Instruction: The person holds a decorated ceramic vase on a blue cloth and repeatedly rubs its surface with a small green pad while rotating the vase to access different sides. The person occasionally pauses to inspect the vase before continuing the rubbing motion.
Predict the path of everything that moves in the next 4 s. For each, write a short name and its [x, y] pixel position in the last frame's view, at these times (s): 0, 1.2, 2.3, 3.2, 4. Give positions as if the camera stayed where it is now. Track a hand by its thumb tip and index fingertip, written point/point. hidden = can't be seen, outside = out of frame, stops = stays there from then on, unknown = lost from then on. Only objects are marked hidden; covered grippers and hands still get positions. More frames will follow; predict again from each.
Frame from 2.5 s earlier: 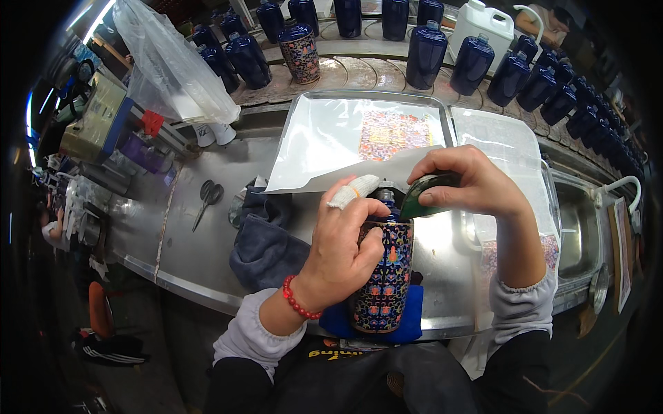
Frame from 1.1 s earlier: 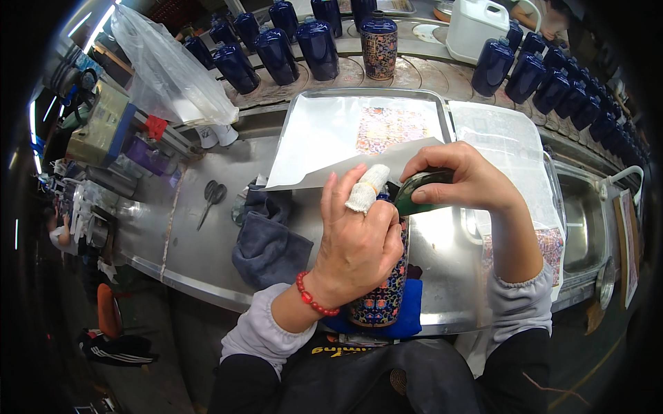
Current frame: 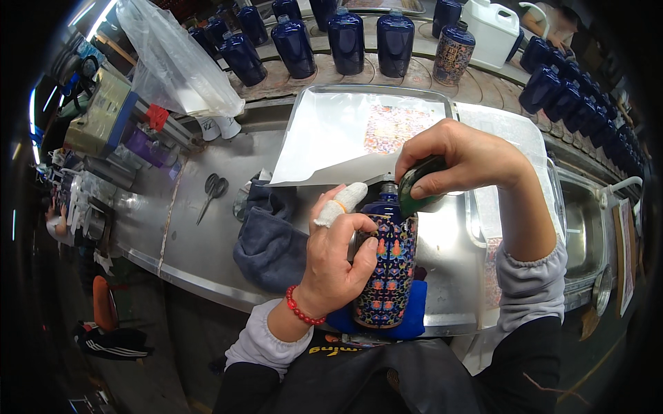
green scraper pad: [420, 187] [413, 192] [430, 209] [446, 212] [433, 215]
left hand: [369, 241]/[369, 226] [367, 243]/[369, 229] [378, 248]/[391, 230] [378, 258]/[399, 241] [389, 243]/[388, 220]
right hand: [417, 199]/[403, 182] [409, 205]/[390, 187] [425, 220]/[419, 202] [444, 213]/[441, 198] [434, 206]/[427, 195]

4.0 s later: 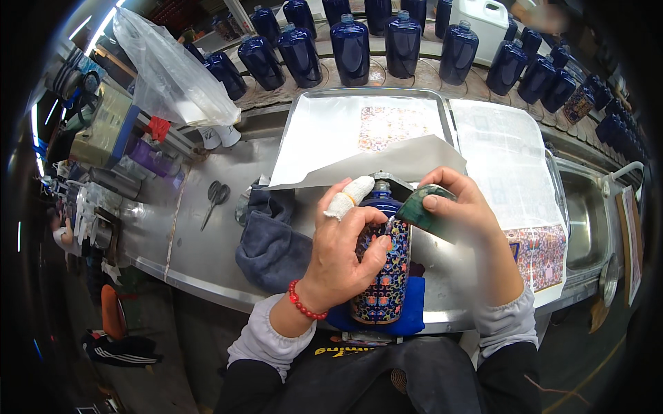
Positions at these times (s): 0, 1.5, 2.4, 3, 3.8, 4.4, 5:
left hand: [382, 239]/[380, 217] [374, 216]/[365, 198] [387, 282]/[371, 220] [385, 297]/[372, 224] [394, 281]/[387, 225] [383, 283]/[368, 218] [388, 303]/[368, 228]
right hand: [426, 201]/[420, 191] [412, 251]/[398, 214] [395, 270]/[393, 224] [391, 281]/[394, 227] [392, 274]/[400, 220] [395, 279]/[398, 226] [390, 288]/[397, 235]

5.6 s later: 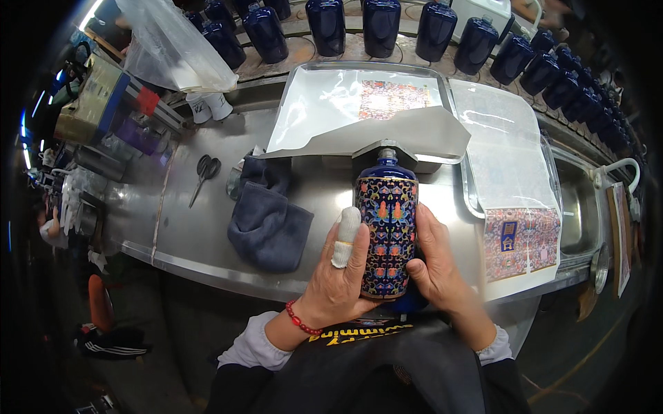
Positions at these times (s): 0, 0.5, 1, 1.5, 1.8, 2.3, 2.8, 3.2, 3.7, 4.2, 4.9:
green scraper pad: hidden hidden hidden hidden [420, 174] [395, 167] [392, 177] [398, 167] [419, 160] [419, 169] [419, 237]
left hand: [390, 300]/[362, 224] [391, 224]/[350, 172] [387, 211]/[357, 169] [370, 209]/[358, 171] [373, 215]/[361, 172] [369, 223]/[361, 178] [372, 227]/[363, 192] [377, 230]/[371, 208] [386, 211]/[377, 207] [381, 216]/[383, 204] [383, 216]/[380, 197]
right hand: [402, 267]/[417, 205] [400, 267]/[416, 209] [401, 268]/[416, 210] [421, 252]/[436, 198] [424, 179]/[410, 156] [393, 172]/[370, 156] [394, 184]/[366, 169] [399, 176]/[375, 156] [419, 167]/[400, 142] [419, 178]/[403, 152] [425, 249]/[425, 235]

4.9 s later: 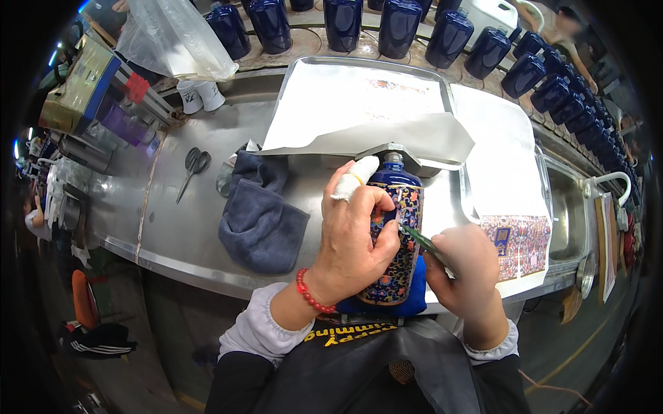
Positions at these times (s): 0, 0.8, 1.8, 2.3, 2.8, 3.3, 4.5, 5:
green scraper pad: [424, 244] [420, 242] [451, 234] hidden hidden hidden [434, 237] hidden
left hand: [386, 222]/[386, 202] [386, 224]/[385, 204] [382, 193]/[368, 180] [382, 180]/[372, 168] [387, 186]/[373, 165] [381, 186]/[371, 165] [381, 220]/[366, 192] [391, 212]/[370, 174]
right hand: [428, 256]/[432, 243] [426, 265]/[423, 251] [450, 233]/[458, 210] [449, 218]/[433, 189] [436, 213]/[414, 183] [438, 218]/[416, 184] [436, 231]/[433, 199] [444, 222]/[429, 187]

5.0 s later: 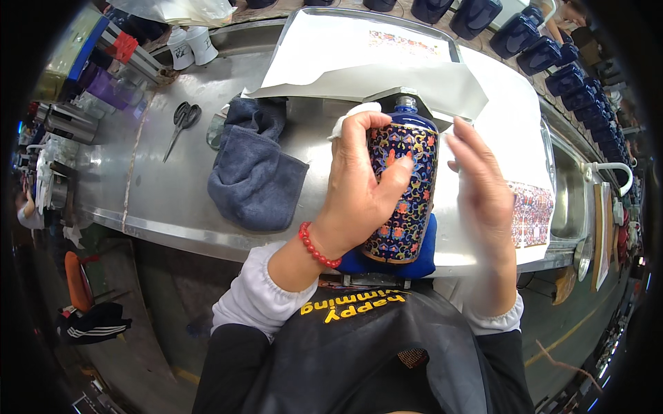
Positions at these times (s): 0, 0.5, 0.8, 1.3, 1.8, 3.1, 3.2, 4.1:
left hand: [404, 161]/[382, 120] [413, 148]/[388, 112] [399, 138]/[388, 112] [390, 134]/[391, 117] [396, 139]/[393, 122] [395, 137]/[392, 119] [392, 135]/[391, 118] [403, 136]/[393, 113]
right hand: [459, 177]/[447, 136] [435, 181]/[418, 137] [439, 181]/[419, 135] [443, 173]/[415, 134] [440, 180]/[413, 135] [444, 174]/[415, 133] [444, 175]/[416, 132] [450, 177]/[431, 127]

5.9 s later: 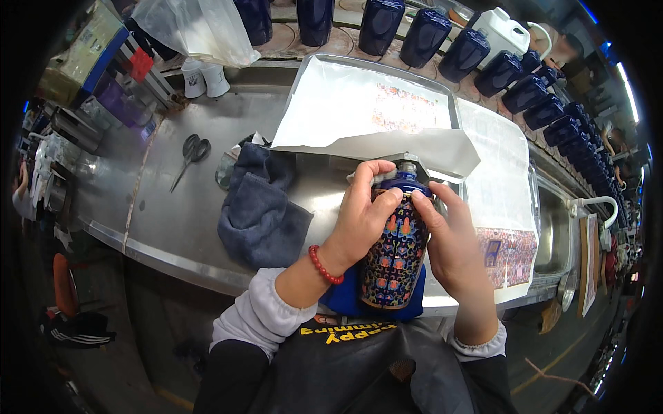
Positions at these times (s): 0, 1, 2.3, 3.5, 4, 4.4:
left hand: [392, 191]/[390, 166] [400, 311]/[380, 219] [412, 320]/[414, 252] [388, 321]/[376, 255] stops
right hand: [437, 229]/[415, 193] [400, 279]/[413, 228] [404, 287]/[417, 237] [395, 307]/[404, 262] stops

